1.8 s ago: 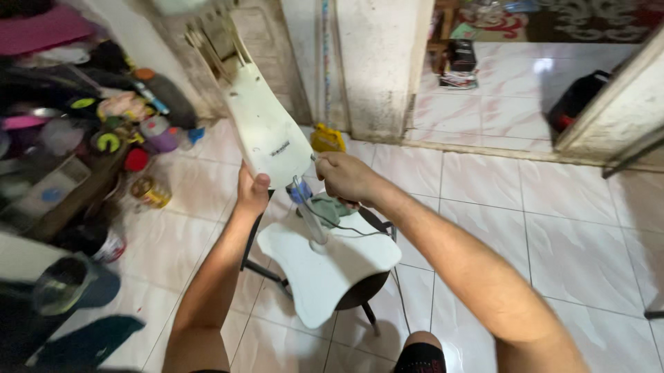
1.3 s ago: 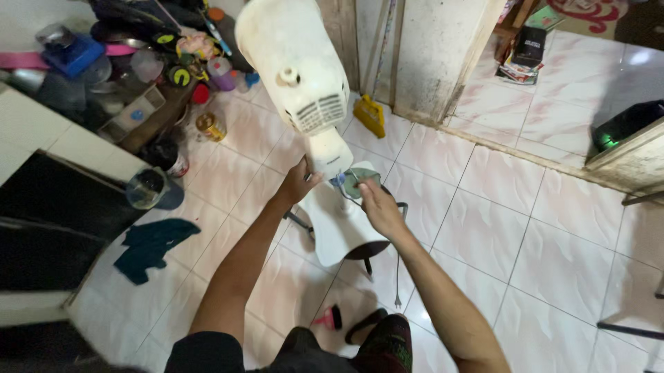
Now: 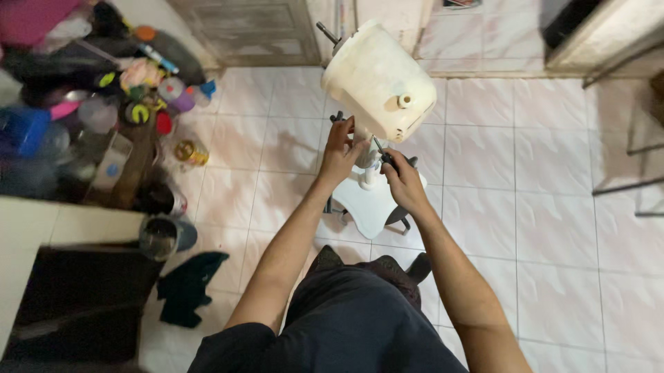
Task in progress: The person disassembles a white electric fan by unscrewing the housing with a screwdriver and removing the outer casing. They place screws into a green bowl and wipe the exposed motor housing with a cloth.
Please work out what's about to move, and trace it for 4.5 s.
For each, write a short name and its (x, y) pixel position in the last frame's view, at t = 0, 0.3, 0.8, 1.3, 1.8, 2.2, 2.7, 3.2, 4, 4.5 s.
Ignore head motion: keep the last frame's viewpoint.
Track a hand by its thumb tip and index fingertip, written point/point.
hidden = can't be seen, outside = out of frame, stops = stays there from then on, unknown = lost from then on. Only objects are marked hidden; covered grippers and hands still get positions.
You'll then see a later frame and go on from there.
white electric fan: (368, 130) (368, 136) (373, 136) (369, 132) (372, 135) (371, 137) (370, 138) (375, 136) (397, 116) (397, 116)
black-handled screwdriver: (384, 154) (387, 149) (389, 160) (387, 155) (387, 158) (397, 154) (397, 155) (421, 173) (458, 201) (623, 259)
left hand: (366, 143)/(355, 116) (369, 149)/(359, 123) (370, 152)/(362, 124) (365, 148)/(356, 122) (364, 148)/(356, 123) (365, 148)/(357, 125) (365, 149)/(356, 126) (367, 150)/(359, 124) (374, 181)/(351, 158) (543, 214)/(553, 199)
right hand: (385, 166)/(381, 150) (396, 168)/(393, 149) (398, 174)/(398, 162) (392, 168)/(395, 155) (390, 166)/(387, 161) (393, 158)/(391, 153) (394, 164)/(400, 153) (398, 153)/(401, 147) (463, 208)/(455, 218) (623, 262)/(607, 262)

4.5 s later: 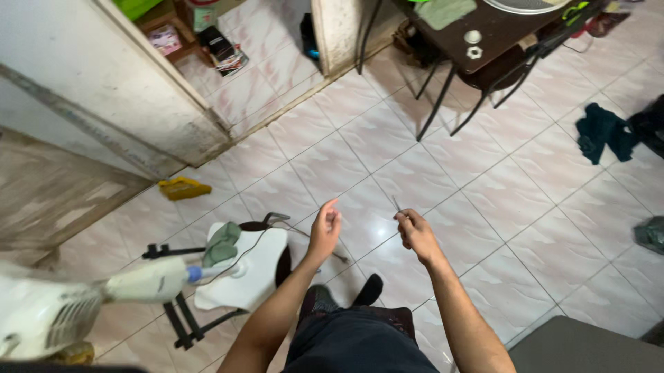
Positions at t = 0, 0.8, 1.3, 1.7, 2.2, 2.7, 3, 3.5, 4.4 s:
white electric fan: (140, 285) (140, 285) (140, 285) (140, 285) (140, 285) (140, 285) (140, 285) (140, 285) (102, 261)
black-handled screwdriver: (399, 211) (442, 35) outside outside outside outside (307, 3) (274, 127) (90, 231)
left hand: (340, 216)/(337, 201) (385, 70)/(387, 68) outside (382, 3)/(379, 2) outside outside (278, 97)/(279, 97) (313, 246)/(315, 243) (107, 258)/(111, 259)
right hand: (400, 215)/(395, 220) (441, 40)/(435, 40) outside outside outside outside outside/(303, 7) (274, 113)/(269, 121) (86, 226)/(103, 233)

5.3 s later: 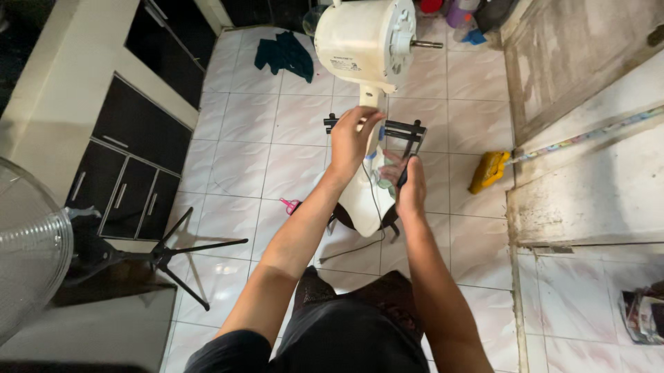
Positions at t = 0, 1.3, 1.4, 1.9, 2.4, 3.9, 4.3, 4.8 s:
black-handled screwdriver: (407, 166) (475, 159) (508, 141) (482, 154) (548, 144) (444, 171) (416, 175) (417, 180)
left hand: (380, 116)/(375, 112) (389, 98)/(380, 98) (387, 99)/(378, 98) (384, 98)/(379, 94) (385, 93)/(379, 92) (377, 124)/(386, 125) (376, 150)/(391, 144) (379, 157)/(388, 151)
right hand: (416, 158)/(402, 163) (469, 163)/(468, 159) (499, 148)/(486, 153) (478, 160)/(478, 157) (541, 149)/(529, 150) (444, 177)/(442, 166) (418, 185)/(421, 167) (419, 189)/(426, 171)

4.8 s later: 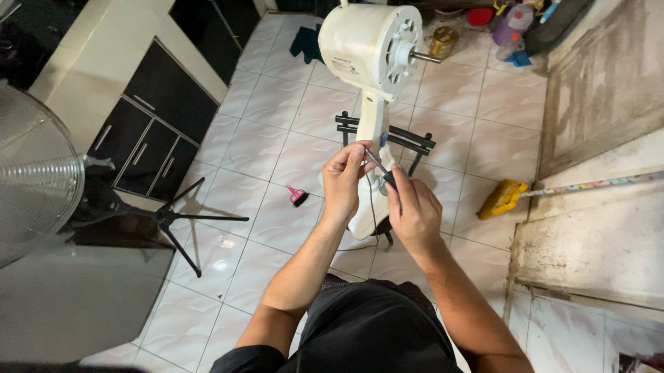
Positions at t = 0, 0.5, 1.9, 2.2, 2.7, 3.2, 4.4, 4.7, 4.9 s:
black-handled screwdriver: (386, 174) (368, 163) (345, 116) (336, 103) (346, 117) (355, 127) (344, 126) (357, 136) (343, 124)
small metal screw: (364, 148) (369, 128) hidden hidden hidden hidden hidden hidden hidden
left hand: (358, 148)/(370, 145) (362, 126)/(374, 131) (372, 93)/(382, 99) (371, 89)/(382, 98) (342, 97)/(350, 87) (355, 110)/(362, 108) (357, 110)/(367, 104) stops
right hand: (388, 184)/(395, 167) (368, 179)/(377, 172) (335, 126)/(349, 120) (325, 116)/(339, 107) (336, 125)/(348, 131) (348, 139)/(352, 147) (344, 137)/(351, 151) (360, 147)/(355, 153) (333, 137)/(345, 147)

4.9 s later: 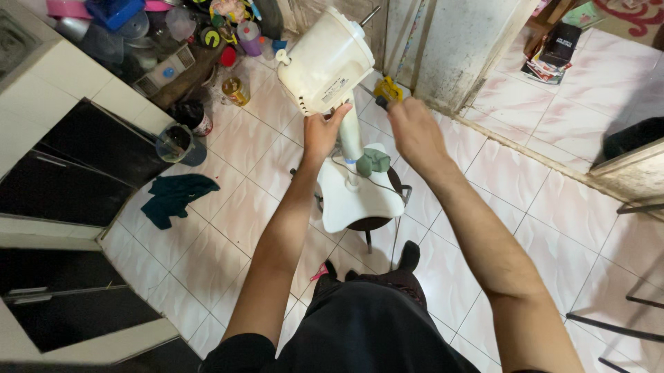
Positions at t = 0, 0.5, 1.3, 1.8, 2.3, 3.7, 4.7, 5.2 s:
white electric fan: (342, 114) (340, 114) (339, 114) (342, 114) (340, 114) (325, 104) (346, 114) (352, 115)
black-handled screwdriver: (381, 102) (376, 105) (379, 106) (380, 105) (378, 100) (368, 86) (379, 109) (377, 111)
left hand: (348, 107)/(337, 99) (347, 106)/(337, 101) (347, 106)/(337, 98) (349, 106)/(340, 97) (347, 105)/(338, 94) (335, 94)/(317, 86) (352, 109)/(344, 86) (354, 111)/(346, 93)
right hand: (391, 113)/(402, 107) (385, 119)/(391, 112) (388, 101)/(386, 111) (393, 103)/(389, 113) (398, 101)/(399, 82) (374, 96)/(375, 91) (383, 123)/(392, 112) (381, 135)/(382, 110)

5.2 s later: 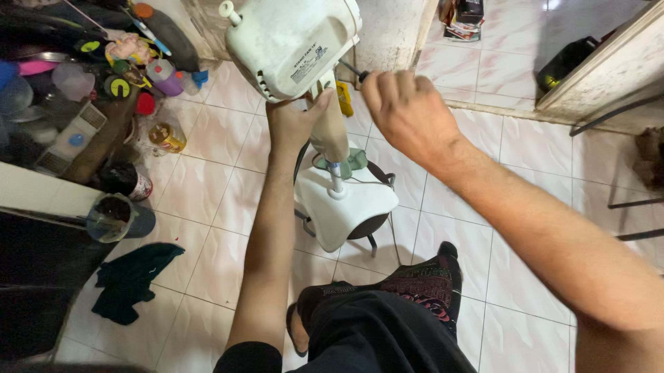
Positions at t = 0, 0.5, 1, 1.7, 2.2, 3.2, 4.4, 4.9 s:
white electric fan: (322, 104) (316, 106) (319, 109) (318, 110) (318, 112) (318, 120) (319, 114) (317, 114)
black-handled screwdriver: (363, 77) (363, 81) (367, 84) (364, 91) (361, 93) (361, 97) (363, 98) (359, 90)
left hand: (329, 93)/(312, 76) (327, 93)/(310, 80) (330, 99)/(315, 81) (325, 97)/(312, 84) (324, 100)/(308, 83) (328, 105)/(314, 93) (359, 110)/(378, 101) (334, 124)/(308, 99)
right hand: (376, 104)/(369, 73) (374, 96)/(373, 57) (375, 103)/(388, 87) (370, 107)/(371, 89) (368, 92)/(365, 96) (367, 93)/(370, 116) (379, 106)/(373, 103) (363, 107)/(380, 96)

